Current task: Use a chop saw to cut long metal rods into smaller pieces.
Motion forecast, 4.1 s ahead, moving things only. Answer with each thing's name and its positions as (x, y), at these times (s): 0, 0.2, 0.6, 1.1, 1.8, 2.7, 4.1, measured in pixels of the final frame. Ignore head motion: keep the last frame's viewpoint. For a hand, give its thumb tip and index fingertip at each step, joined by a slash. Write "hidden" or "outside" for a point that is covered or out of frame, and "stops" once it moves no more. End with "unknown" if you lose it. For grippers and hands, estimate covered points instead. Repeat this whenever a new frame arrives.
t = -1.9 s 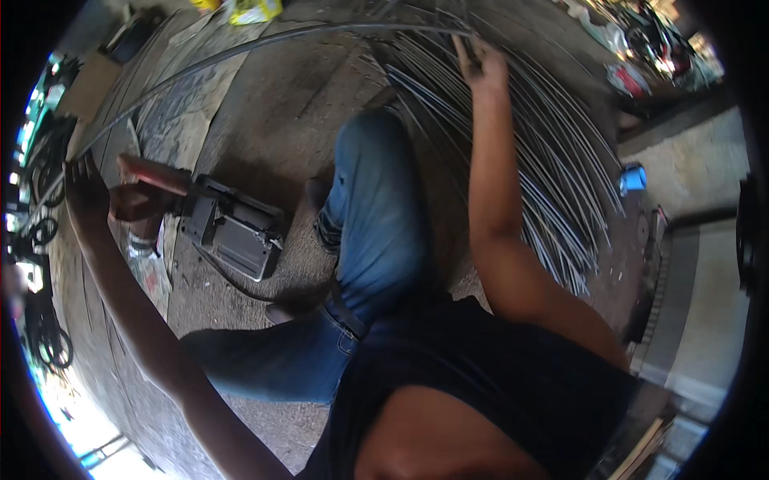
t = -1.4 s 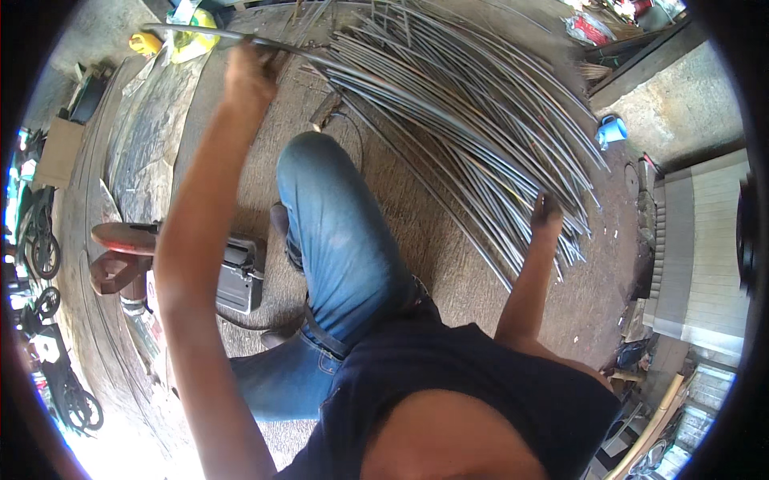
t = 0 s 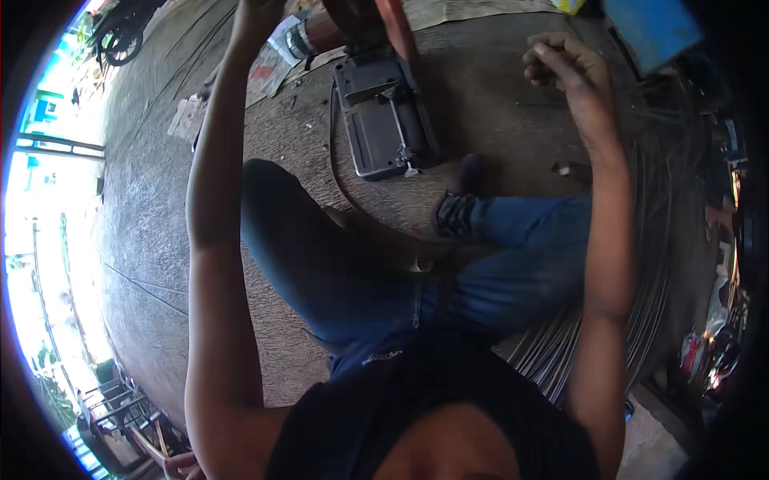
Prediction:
long thin metal rod: hidden hidden hidden hidden (158, 299) (158, 299) (182, 307)
red chop saw with dark base: (373, 78) (373, 78) (374, 32) (355, 31) (325, 53) stops
left hand: outside outside outside (346, 11)/outside (130, 223)/(140, 207) (138, 385)/(140, 371) (196, 379)/(195, 371)
right hand: (548, 47)/(536, 46) (464, 26)/(468, 17) (386, 13)/outside (381, 8)/outside (325, 88)/(342, 92) (214, 369)/(225, 351) (229, 335)/(229, 327)

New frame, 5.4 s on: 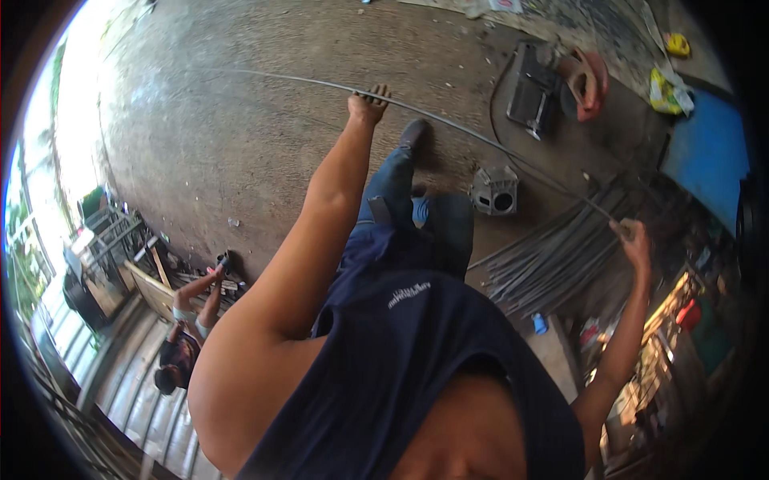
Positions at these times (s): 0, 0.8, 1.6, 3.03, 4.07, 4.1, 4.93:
long thin metal rod: (469, 130) (533, 130) (560, 111) (603, 140) (532, 124) (532, 125) (532, 100)
left hand: (356, 93)/(368, 90) (423, 81)/(429, 81) (447, 69)/(449, 71) (522, 94)/(522, 91) (489, 101)/(489, 104) (489, 101)/(488, 104) (473, 78)/(471, 77)
right hand: (612, 221)/(625, 233) (602, 153)/(595, 145) (665, 167)/(662, 162) (696, 205)/(690, 203) (614, 174)/(611, 172) (612, 172)/(609, 170) (587, 125)/(584, 122)

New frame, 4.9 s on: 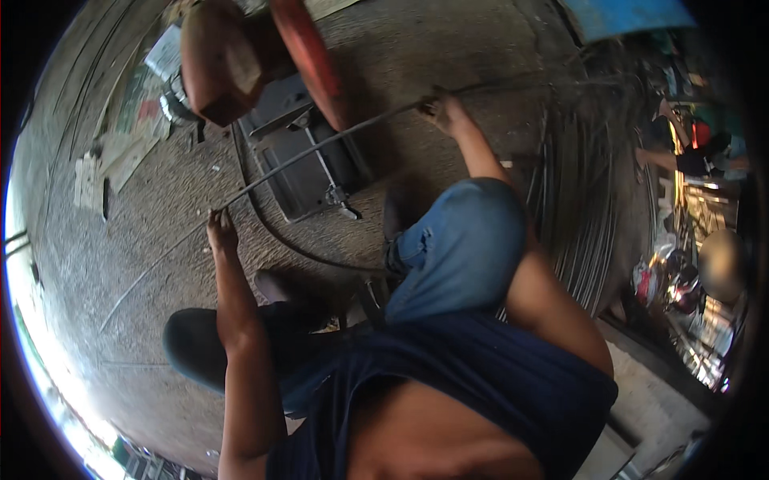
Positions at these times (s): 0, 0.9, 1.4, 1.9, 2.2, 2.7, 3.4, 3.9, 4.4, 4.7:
long thin metal rod: (348, 132) (292, 155) (299, 163) (288, 127) (288, 114) (289, 122) (296, 126) (352, 99) (346, 100) (340, 148)
red chop saw with dark base: (276, 102) (276, 102) (276, 102) (276, 102) (276, 102) (276, 102) (276, 102) (276, 102) (276, 102) (310, 117)
left hand: (223, 207)/(225, 206) (265, 158)/(273, 154) (219, 220)/(205, 213) (216, 178)/(215, 174) (228, 158)/(227, 155) (253, 148)/(248, 144) (216, 172)/(214, 168) (224, 164)/(226, 160) (218, 166)/(217, 158) (126, 124)/(125, 105)
right hand: (442, 88)/(433, 88) (392, 99)/(385, 93) (422, 101)/(419, 98) (449, 56)/(444, 52) (451, 50)/(451, 42) (468, 67)/(469, 58) (387, 79)/(385, 77) (393, 78)/(392, 74) (389, 81)/(388, 77) (393, 115)/(392, 111)

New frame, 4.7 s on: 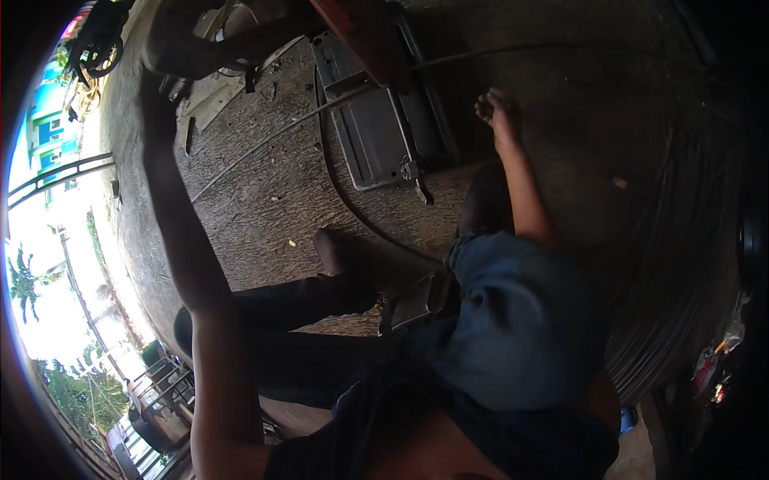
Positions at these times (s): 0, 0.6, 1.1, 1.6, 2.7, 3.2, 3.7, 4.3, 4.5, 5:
red chop saw with dark base: (354, 72) (348, 72) (363, 78) (361, 86) (354, 88) (353, 88) stops
left hand: (170, 80)/(172, 63) (247, 89)/(258, 75) (336, 161)/(319, 127) (327, 155)/(298, 121) (342, 161)/(299, 132) (327, 155)/(295, 119) (320, 146)/(298, 121) (328, 147)/(301, 129) (326, 144)/(302, 132) (322, 143)/(306, 138)
right hand: (484, 90)/(484, 86) (442, 92)/(440, 89) (455, 94)/(450, 91) (452, 100)/(448, 99) (440, 77)/(437, 78) (432, 65)/(429, 67) (425, 57)/(424, 60) (416, 60)/(419, 58) (420, 70)/(426, 67) (428, 89)/(433, 85)

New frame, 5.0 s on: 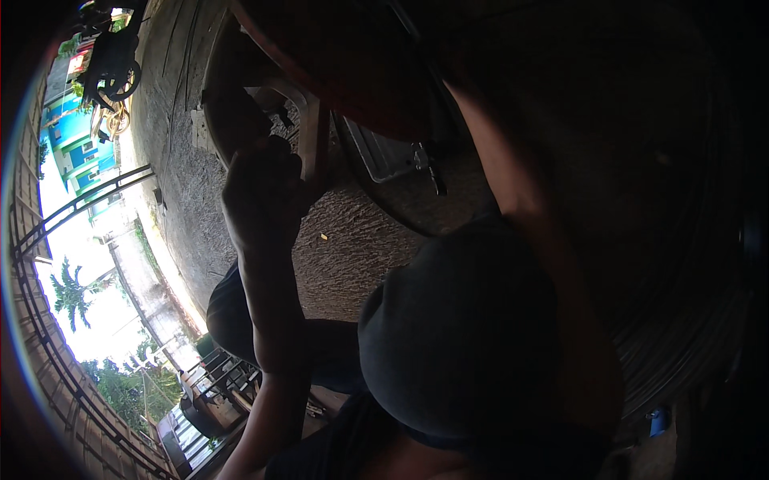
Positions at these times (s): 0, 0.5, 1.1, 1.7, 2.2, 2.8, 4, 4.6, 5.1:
red chop saw with dark base: (336, 90) (339, 91) (340, 95) (330, 91) (298, 142) (342, 138) (362, 110) (347, 124) (369, 99)
left hand: (296, 154)/(286, 149) (309, 154)/(301, 146) (319, 155)/(314, 142) (294, 149)/(294, 135) (306, 80)/(314, 76) (303, 86)/(317, 89) (302, 106)/(303, 110) (283, 98)/(296, 108) (295, 99)/(307, 87)
right hand: (445, 68)/(451, 62) (462, 82)/(467, 75) (484, 96)/(487, 89) (488, 69)/(490, 60) outside unknown

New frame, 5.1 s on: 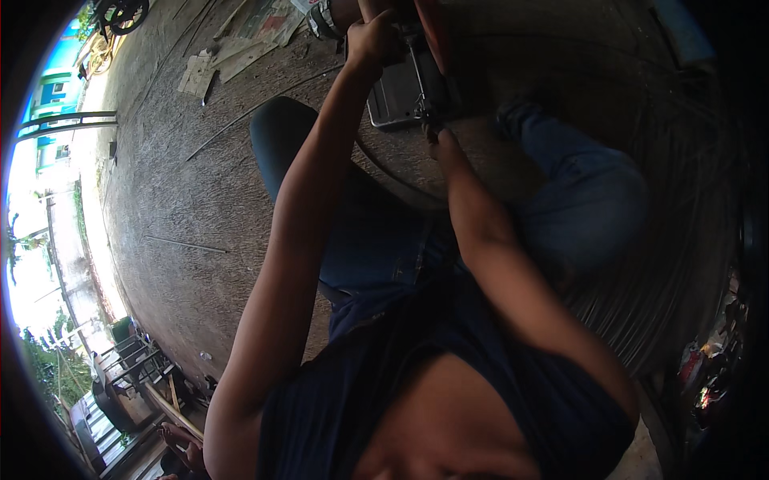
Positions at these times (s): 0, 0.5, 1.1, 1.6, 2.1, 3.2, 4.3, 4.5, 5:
red chop saw with dark base: (399, 58) (374, 67) (396, 57) (399, 58) (385, 63) (400, 60) (400, 45) (412, 39) (406, 33)
left hand: (390, 20)/(392, 21) (388, 14)/(391, 24) (393, 17)/(392, 26) (398, 22)/(400, 27) (373, 30)/(370, 38) (396, 23)/(395, 24) (394, 11)/outside outside outside
right hand: (438, 121)/(448, 126) (416, 131)/(424, 133) (429, 114)/(428, 122) (424, 124)/(449, 121) (449, 185)/(473, 180) (417, 122)/(431, 116) (440, 17)/(449, 1) outside outside

